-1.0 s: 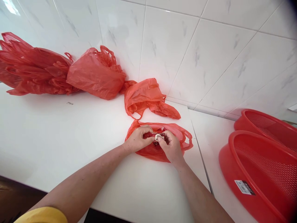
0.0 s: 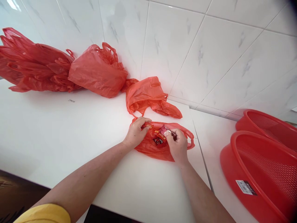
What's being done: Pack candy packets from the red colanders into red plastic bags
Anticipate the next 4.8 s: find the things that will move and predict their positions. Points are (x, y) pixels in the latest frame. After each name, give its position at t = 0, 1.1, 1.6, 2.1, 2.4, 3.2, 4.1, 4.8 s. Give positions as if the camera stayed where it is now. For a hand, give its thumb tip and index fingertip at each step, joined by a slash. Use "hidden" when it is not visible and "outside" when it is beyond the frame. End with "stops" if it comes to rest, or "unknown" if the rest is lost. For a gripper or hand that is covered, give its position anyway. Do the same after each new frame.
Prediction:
brown and white wrapped candy: (170, 133) (156, 140) stops
small orange-red candy: (148, 126) (156, 132) (152, 131) (149, 129) (150, 130) (147, 132) (158, 132) (158, 133)
left hand: (148, 126)/(152, 121) (154, 134)/(156, 133) (151, 132)/(154, 134) (149, 131)/(151, 130) (149, 131)/(151, 129) (147, 133)/(149, 134) (149, 130)/(154, 130) (152, 132)/(154, 135)
right hand: (168, 132)/(168, 135) (163, 135)/(161, 136) (162, 136)/(162, 136) (171, 131)/(172, 134) (169, 132)/(168, 134) (158, 134)/(159, 137) (175, 129)/(173, 130) (180, 127)/(176, 132)

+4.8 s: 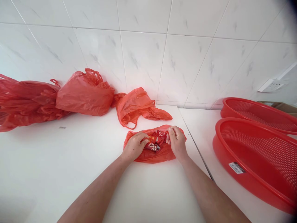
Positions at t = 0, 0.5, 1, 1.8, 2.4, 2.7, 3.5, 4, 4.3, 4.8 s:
red and white candy packet: (161, 134) (162, 136) (160, 133) (158, 138) (152, 139) (152, 139) (152, 140) (153, 140) (150, 136) (152, 138)
left hand: (146, 140)/(149, 141) (148, 142)/(151, 145) (146, 139)/(149, 139) (143, 136)/(148, 133) (152, 139)/(151, 139) (153, 141)/(151, 141) (150, 135)/(155, 142) (148, 133)/(152, 143) (144, 131)/(147, 139) (146, 133)/(147, 138)
right hand: (169, 128)/(168, 134) (166, 139)/(159, 134) (164, 137)/(161, 131) (161, 135)/(157, 135) (154, 141)/(154, 138) (154, 142)/(155, 141) (158, 136)/(156, 142) (160, 135)/(159, 143) (160, 135)/(158, 132) (159, 135)/(162, 143)

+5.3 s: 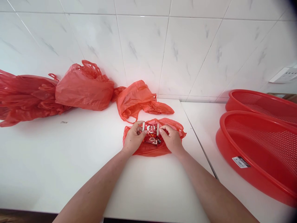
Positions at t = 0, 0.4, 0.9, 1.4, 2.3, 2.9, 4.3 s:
red and white candy packet: (151, 129) (150, 126) (148, 123) (150, 126) (150, 127) (151, 128) (155, 128)
left hand: (147, 130)/(145, 123) (145, 127)/(144, 118) (144, 125)/(143, 119) (145, 126)/(145, 120) stops
right hand: (161, 129)/(160, 133) (160, 128)/(156, 127) (159, 127)/(157, 123) (160, 127)/(159, 127) (163, 125)/(164, 124) (164, 123)/(166, 123) (162, 127)/(159, 123)

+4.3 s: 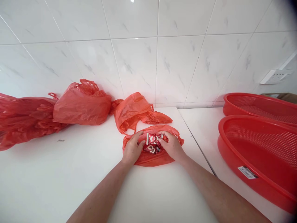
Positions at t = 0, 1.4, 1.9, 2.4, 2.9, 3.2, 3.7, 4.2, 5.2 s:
brown and white wrapped candy: (151, 148) (151, 148) (151, 148) (151, 148) (151, 148) (151, 147) (145, 145) stops
red and white candy packet: (154, 139) (156, 139) (157, 137) (157, 138) (157, 138) (157, 139) (157, 139) (156, 139) (146, 154)
left hand: (143, 141)/(144, 132) (146, 143)/(149, 138) (152, 154)/(153, 145) (147, 143)/(150, 144) (148, 145)/(147, 146) (150, 149)/(150, 146) (143, 149)/(147, 143) (137, 142)/(143, 140) (148, 151)/(146, 149)
right hand: (160, 139)/(158, 134) (159, 142)/(155, 132) (161, 140)/(157, 134) (161, 141)/(157, 134) (161, 141)/(156, 136) (161, 142)/(156, 135) (160, 141)/(156, 135) (159, 142)/(155, 135) (154, 152)/(156, 147)

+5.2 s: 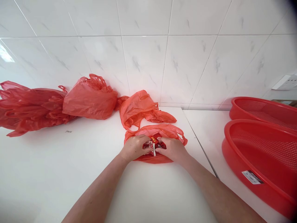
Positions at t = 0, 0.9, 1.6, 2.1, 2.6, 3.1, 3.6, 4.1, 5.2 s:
left hand: (151, 148)/(149, 145) (152, 145)/(154, 135) (142, 136)/(146, 134) (139, 134)/(142, 134) (145, 136)/(143, 135) (146, 138)/(147, 140) (144, 136)/(143, 139) (145, 137)/(145, 140) (150, 140)/(150, 137)
right hand: (157, 149)/(159, 145) (160, 146)/(156, 141) (160, 142)/(159, 135) (161, 142)/(162, 135) (162, 138)/(162, 137) (161, 137)/(158, 139) (156, 144)/(154, 140) (159, 143)/(158, 143) (161, 140)/(161, 141)

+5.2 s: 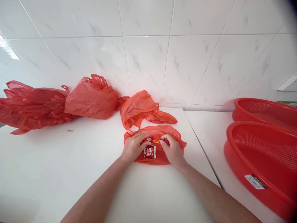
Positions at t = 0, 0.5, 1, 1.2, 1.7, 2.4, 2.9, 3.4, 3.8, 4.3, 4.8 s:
small orange-red candy: (157, 142) (164, 141) (163, 141) (162, 141) (163, 141) (162, 141) (158, 146) (154, 142) (155, 143) (156, 142) (160, 140)
left hand: (150, 141)/(151, 137) (146, 139)/(149, 139) (145, 138)/(148, 138) (146, 138)/(148, 137) (146, 139)/(148, 137) (148, 141)/(153, 137) (152, 144)/(154, 148) (147, 139)/(148, 144) (147, 139)/(149, 144) (149, 141)/(152, 141) (147, 140)/(149, 133)
right hand: (162, 140)/(162, 142) (163, 145)/(159, 139) (162, 143)/(158, 133) (161, 143)/(158, 133) (161, 143)/(160, 139) (160, 145)/(158, 138) (159, 151)/(153, 138) (156, 144)/(159, 147) (157, 143)/(160, 148) (158, 142)/(159, 145) (160, 140)/(164, 144)

